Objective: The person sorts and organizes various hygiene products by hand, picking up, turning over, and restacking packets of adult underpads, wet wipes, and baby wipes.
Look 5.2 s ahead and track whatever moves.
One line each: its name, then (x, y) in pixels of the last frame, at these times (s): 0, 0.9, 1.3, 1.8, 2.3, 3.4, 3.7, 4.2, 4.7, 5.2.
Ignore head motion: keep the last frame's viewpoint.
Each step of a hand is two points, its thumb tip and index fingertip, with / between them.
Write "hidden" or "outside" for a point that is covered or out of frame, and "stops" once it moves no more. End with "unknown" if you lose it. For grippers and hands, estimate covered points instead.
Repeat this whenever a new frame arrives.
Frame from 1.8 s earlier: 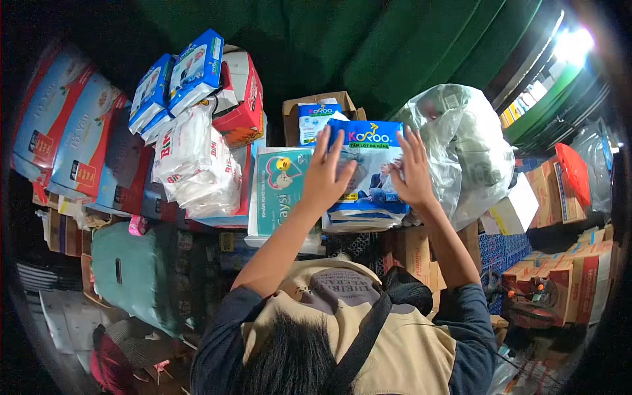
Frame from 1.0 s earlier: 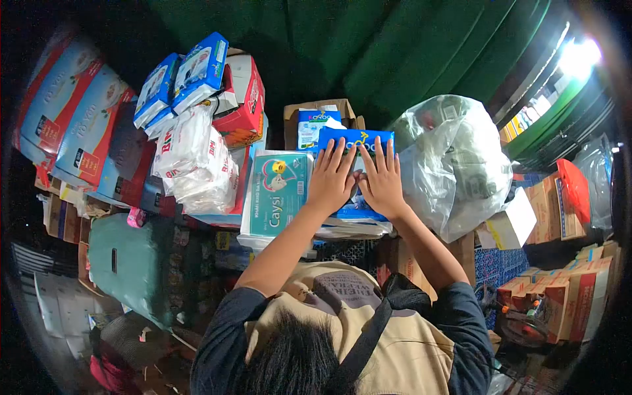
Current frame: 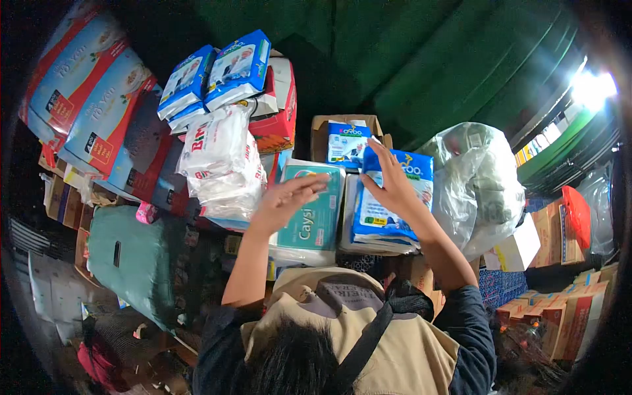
blue Koroo underpad packet: (186, 81) (186, 81) (186, 81) (186, 80) (179, 83) (283, 109) (356, 147) (407, 179) stops
left hand: (311, 191)/(322, 179) (133, 115)/(144, 106) (146, 106)/(151, 103) (167, 100)/(171, 102) (161, 106)/(163, 103) (240, 160)/(229, 141) (310, 178)/(298, 159) (380, 199)/(362, 168) (383, 202)/(366, 166) (383, 193)/(372, 161)
right hand: (365, 175)/(372, 140) (238, 121)/(240, 96) (204, 110)/(210, 89) (174, 108)/(195, 88) (169, 110)/(192, 91) (303, 129)/(316, 112) (388, 174)/(398, 152) (430, 196)/(432, 186) (431, 201)/(439, 178) (439, 195)/(453, 173)

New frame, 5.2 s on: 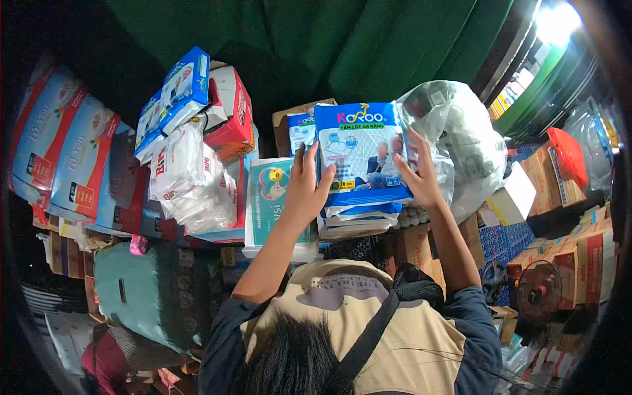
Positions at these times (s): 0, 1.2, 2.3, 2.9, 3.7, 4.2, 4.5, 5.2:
left hand: (333, 171)/(315, 142) (350, 158)/(342, 127) (349, 161)/(340, 131) (304, 172)/(298, 142) (167, 155)/(173, 139) (138, 132)/(147, 125) (145, 123)/(154, 118) (157, 124)/(163, 116)
right hand: (396, 160)/(408, 133) (360, 165)/(368, 127) (361, 170)/(368, 133) (344, 169)/(337, 145) (254, 142)/(247, 117) (200, 112)/(208, 99) (187, 103)/(208, 95) (178, 95)/(197, 90)

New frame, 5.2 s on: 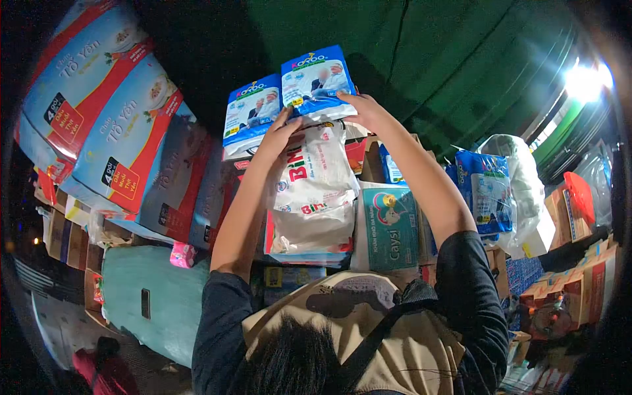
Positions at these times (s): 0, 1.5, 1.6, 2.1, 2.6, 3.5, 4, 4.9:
blue Koroo underpad packet: (318, 84) (430, 164) (444, 167) (491, 175) (497, 178) stops
left hand: (301, 115)/(293, 108) (407, 166)/(388, 143) (425, 171)/(404, 147) (495, 168)/(468, 144) (502, 169)/(476, 145) (506, 182)/(503, 153) stops
right hand: (336, 91)/(341, 94) (477, 201)/(472, 170) (488, 206)/(486, 174) (525, 201)/(518, 188) (526, 204)/(518, 192) (529, 192)/(538, 169) (517, 193)/(524, 168) (525, 192)/(533, 168)

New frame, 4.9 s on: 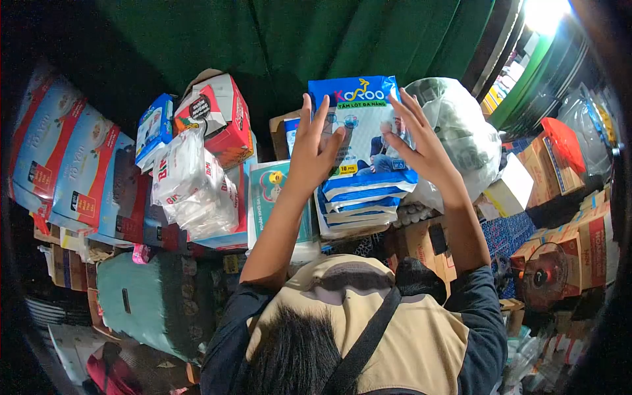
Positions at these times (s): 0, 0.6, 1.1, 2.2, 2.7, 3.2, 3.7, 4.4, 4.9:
blue Koroo underpad packet: (154, 129) (154, 129) (154, 129) (154, 129) (154, 129) (154, 129) (154, 130) (136, 127) (122, 102)
left hand: (342, 131)/(326, 98) (285, 136)/(266, 103) (213, 147)/(202, 119) (125, 168)/(124, 149) (103, 171)/(107, 160) (125, 152)/(128, 152) (143, 150)/(148, 151) (127, 157)/(126, 149) (111, 145)/(110, 135)
right hand: (393, 135)/(393, 99) (362, 157)/(360, 104) (307, 166)/(296, 112) (180, 171)/(170, 130) (166, 150)/(170, 124) (157, 140)/(169, 123) (159, 148)/(172, 126) (144, 146)/(157, 129) (144, 109)/(148, 94)

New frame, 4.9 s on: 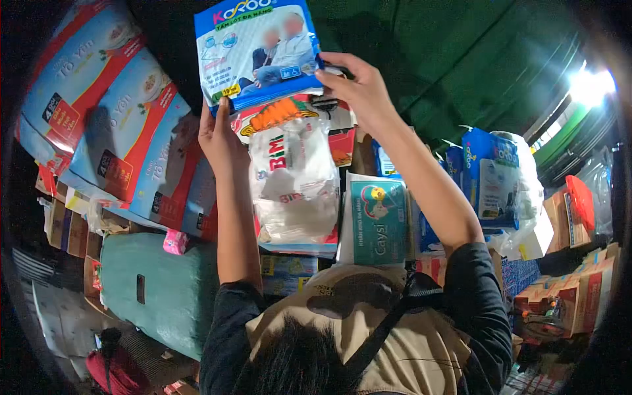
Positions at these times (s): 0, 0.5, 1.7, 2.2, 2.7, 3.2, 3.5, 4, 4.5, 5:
blue Koroo underpad packet: (259, 49) (457, 72) (511, 155) stops
left hand: (224, 102)/(219, 87) (433, 123)/(416, 94) (497, 194)/(486, 167) (494, 174)/(482, 153) (490, 144)/(472, 129) (497, 152)/(481, 133) (503, 157)/(487, 136) (495, 146)/(485, 139) stops
right hand: (320, 76)/(319, 58) (510, 123)/(510, 106) (537, 197)/(535, 181) (539, 185)/(533, 171) (542, 169)/(534, 158) (535, 174)/(532, 158) (536, 175)/(535, 159) (544, 167)/(532, 161) (542, 168)/(531, 164) (539, 172)/(530, 165)

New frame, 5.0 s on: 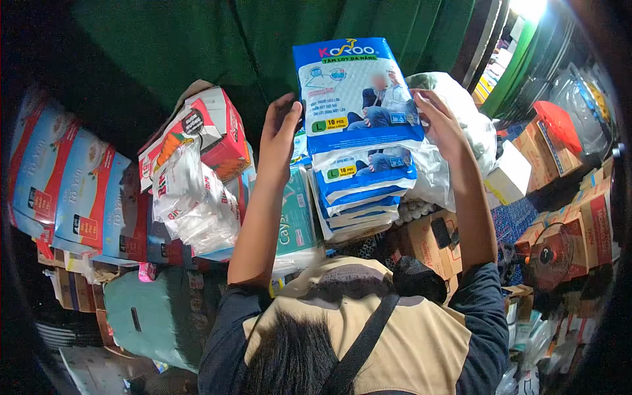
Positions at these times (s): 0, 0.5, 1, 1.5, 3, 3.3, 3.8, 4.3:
left hand: (296, 104)/(295, 97) (287, 105)/(283, 97) (270, 109)/(267, 96) (215, 139)/(222, 119) (263, 210)/(268, 203) (259, 238)/(250, 216) (265, 249)/(250, 224) (262, 240)/(253, 226)
right hand: (417, 96)/(408, 93) (424, 95)/(416, 90) (440, 92)/(434, 82) (406, 109)/(412, 68) (305, 249)/(305, 233) (316, 252)/(320, 241) (298, 247)/(311, 238) (297, 245)/(306, 235)

